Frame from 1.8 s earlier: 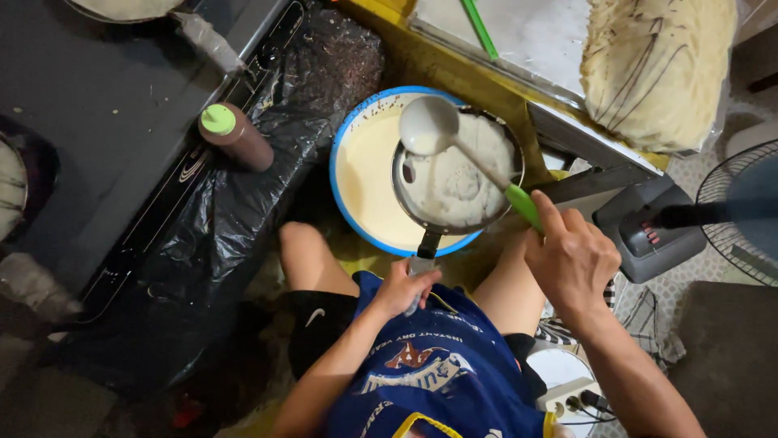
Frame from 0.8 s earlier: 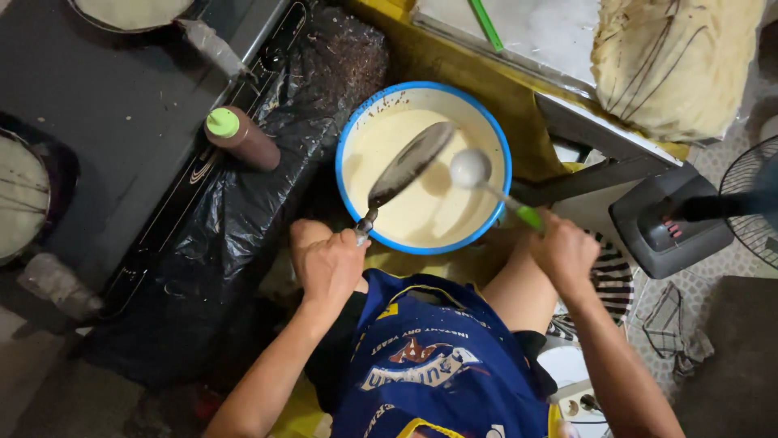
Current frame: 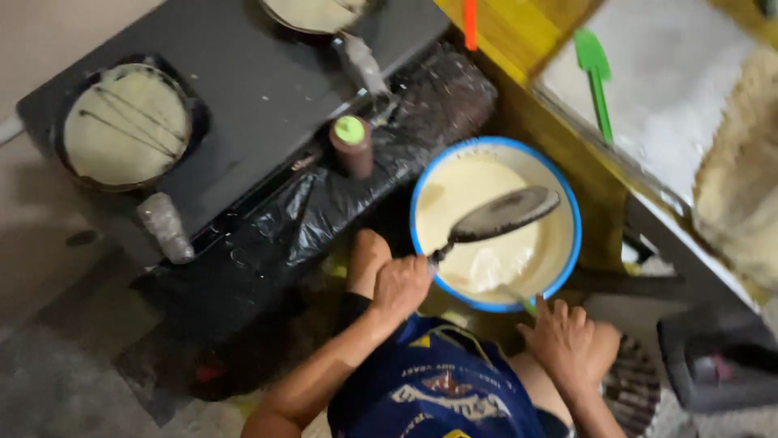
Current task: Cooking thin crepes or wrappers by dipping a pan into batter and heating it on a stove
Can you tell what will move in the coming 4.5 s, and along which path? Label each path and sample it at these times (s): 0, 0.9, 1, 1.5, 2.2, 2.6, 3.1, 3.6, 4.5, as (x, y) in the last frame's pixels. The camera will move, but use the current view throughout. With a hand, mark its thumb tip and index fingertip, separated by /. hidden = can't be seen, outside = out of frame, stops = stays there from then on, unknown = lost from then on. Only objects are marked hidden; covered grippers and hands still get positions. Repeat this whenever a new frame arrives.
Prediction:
small frying pan with wrapped handle: (503, 215) outside outside (331, 0) (332, 9) stops
small frying pan with wrapped handle: (316, 12) outside outside (777, 127) outside outside (675, 50) (195, 208) (486, 263)
ladle with green handle: (520, 299) (538, 318) stops
squeeze bottle of chocolate sauce with green cap: (353, 145) (353, 145) (353, 145) (353, 145) (353, 145) (353, 145) (353, 145) (353, 145) (539, 294)
left hand: (432, 263)/(420, 269) (400, 69)/(408, 100) (381, 56)/(391, 79) (354, 55)/(380, 65) (405, 204)/(456, 207) (432, 230)/(456, 238) (539, 254)/(523, 215) (300, 323)/(298, 334) (458, 333)/(436, 359)
right hand: (521, 325)/(535, 297) (523, 7)/(485, 19) (603, 64)/(551, 69) (729, 242)/(722, 247) outside outside (663, 161)/(642, 194) (359, 201)/(400, 140) (544, 318)/(558, 291)

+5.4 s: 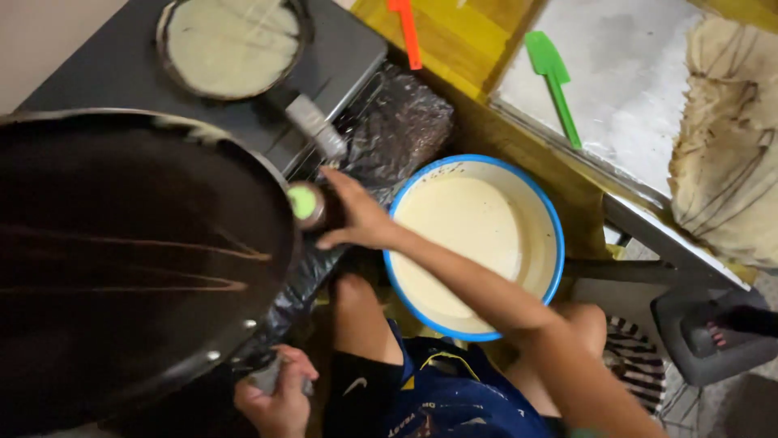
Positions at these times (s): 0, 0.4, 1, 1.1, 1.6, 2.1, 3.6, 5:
small frying pan with wrapped handle: (128, 268) (447, 144) (660, 384) (667, 391) (663, 395) (654, 388) (673, 395) (692, 385)
squeeze bottle of chocolate sauce with green cap: (314, 206) (296, 214) stops
green spatula: (553, 83) (577, 87) (728, 431) outside outside outside (720, 399) outside
left hand: (297, 358)/(303, 373) (441, 279)/(433, 292) (589, 414)/(563, 417) (600, 422)/(571, 425) (601, 428)/(574, 427) (599, 424)/(572, 423) (606, 430)/(574, 415) (620, 426)/(581, 407)
right hand: (327, 228)/(331, 166) (585, 144)/(590, 108) outside outside outside outside (641, 421)/(652, 407) outside

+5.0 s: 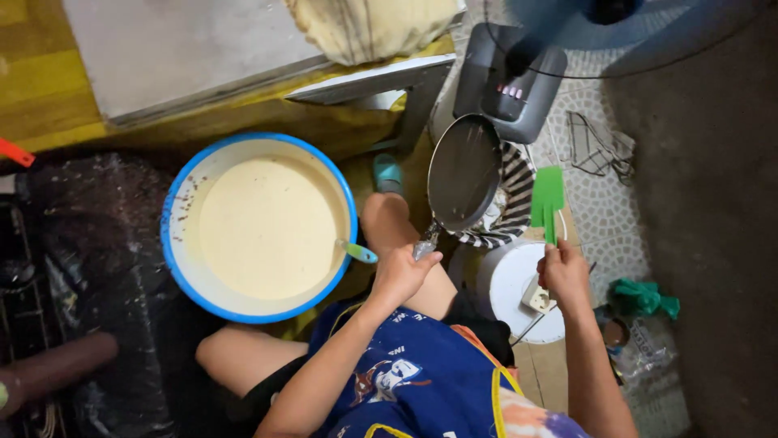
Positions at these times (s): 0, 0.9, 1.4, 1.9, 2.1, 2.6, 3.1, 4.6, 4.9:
small frying pan with wrapped handle: (464, 173) (198, 289) (228, 291) (230, 262) (233, 250) (197, 252) (192, 227) (280, 228) (250, 247)
ladle with green handle: (356, 251) (356, 251) (345, 223) (318, 240) (293, 249) (220, 232) (248, 258) (308, 214) (353, 190)
green spatula: (548, 204) (119, 51) stops
left hand: (441, 254)/(421, 262) (275, 372)/(278, 373) (272, 368)/(277, 386) (242, 352)/(236, 368) (252, 329)/(263, 341) (229, 328)/(253, 335) (274, 301)/(286, 309) (297, 318)/(305, 329) (257, 343)/(247, 354)
right hand: (547, 248)/(545, 244) (213, 129)/(208, 82) (374, 207)/(373, 203) (377, 211)/(370, 196) (366, 229)/(348, 207) (314, 219)/(279, 209) (340, 253)/(306, 243) (363, 240)/(349, 216) (395, 217)/(390, 194)

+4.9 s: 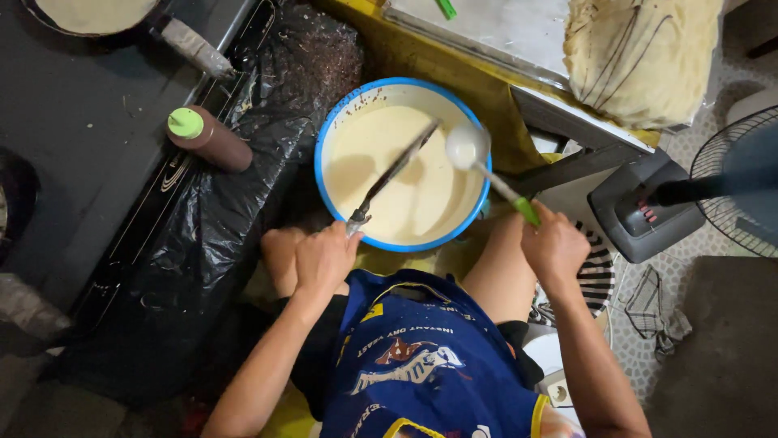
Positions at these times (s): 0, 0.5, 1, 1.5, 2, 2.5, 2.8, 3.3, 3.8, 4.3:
small frying pan with wrapped handle: (95, 12) (95, 12) (95, 12) outside outside outside outside outside (104, 268) (385, 198)
small frying pan with wrapped handle: (402, 162) (413, 174) (375, 155) (306, 54) outside outside stops
ladle with green handle: (496, 181) (458, 226) (471, 232) stops
squeeze bottle of chocolate sauce with green cap: (210, 139) (210, 139) (210, 139) (210, 139) (210, 139) (210, 139) (210, 139) (210, 139) (209, 133) (424, 164)
left hand: (361, 235)/(343, 238) (340, 240)/(343, 247) (367, 236)/(357, 242) (326, 153)/(333, 172) (194, 31)/(216, 43) (247, 113)/(305, 103) (291, 168)/(336, 150) (429, 154)/(391, 122) (233, 341)/(234, 355) (380, 284)/(376, 301)
right hand: (526, 223)/(533, 204) (480, 241)/(483, 254) (396, 176)/(400, 155) outside/(172, 9) (511, 44)/(482, 43) outside outside (471, 87)/(447, 111) (202, 162)/(211, 100) (432, 202)/(440, 173)

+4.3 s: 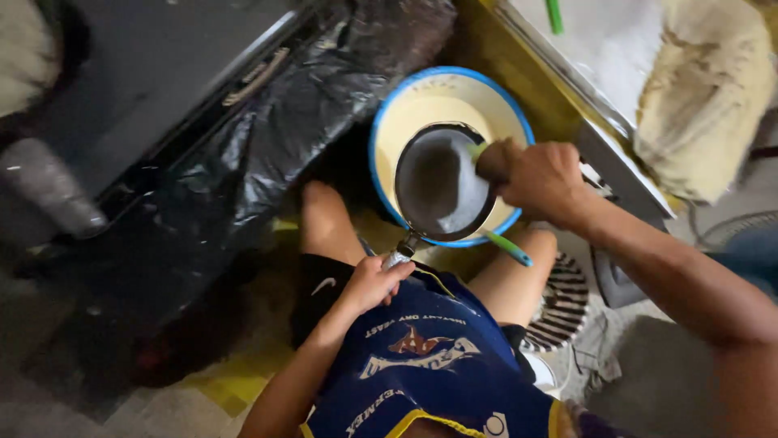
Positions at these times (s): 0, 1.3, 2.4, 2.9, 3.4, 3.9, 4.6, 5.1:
small frying pan with wrapped handle: (445, 183) (343, 134) (453, 147) (421, 124) (477, 137) (505, 175) (484, 155) (475, 174)
ladle with green handle: (506, 246) hidden (507, 183) (515, 139) (500, 177) (534, 179) (518, 206) (486, 236)
squeeze bottle of chocolate sauce with green cap: (498, 162) (288, 75) stops
left hand: (411, 265)/(400, 280) (348, 278)/(339, 289) (398, 198)/(388, 218) (381, 200)/(383, 224) (434, 199)/(429, 223) (438, 239)/(422, 251) (406, 227)/(383, 225) (392, 222)/(385, 217)
right hand: (496, 201)/(509, 175) (439, 214)/(447, 193) (559, 237)/(562, 209) (558, 201)/(561, 171) (545, 236)/(551, 206) (559, 242)/(571, 215) (542, 244)/(547, 228) (511, 256)/(510, 257)

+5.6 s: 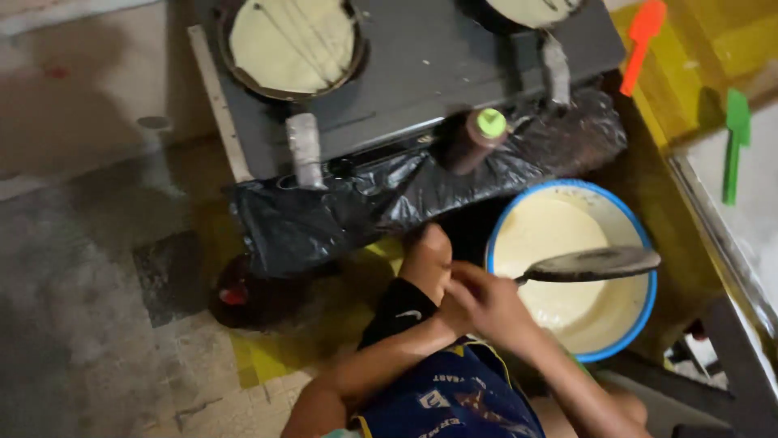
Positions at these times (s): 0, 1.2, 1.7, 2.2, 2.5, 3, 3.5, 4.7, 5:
small frying pan with wrapped handle: (592, 264) (282, 44) hidden hidden hidden (279, 44) stops
small frying pan with wrapped handle: (293, 39) (689, 166) outside outside (743, 127) (335, 146) (489, 234) (303, 130) (420, 170)
squeeze bottle of chocolate sauce with green cap: (478, 140) (478, 140) (478, 140) (478, 140) (478, 140) (478, 140) (590, 252) (496, 160) hidden
left hand: (497, 307)/(491, 299) (302, 145)/(302, 142) unknown
right hand: (446, 283)/(442, 266) (726, 331)/(676, 290) outside outside (713, 265)/(684, 272) (458, 180)/(519, 144) (568, 279)/(602, 250) (469, 183)/(501, 149) (474, 226)/(510, 190)

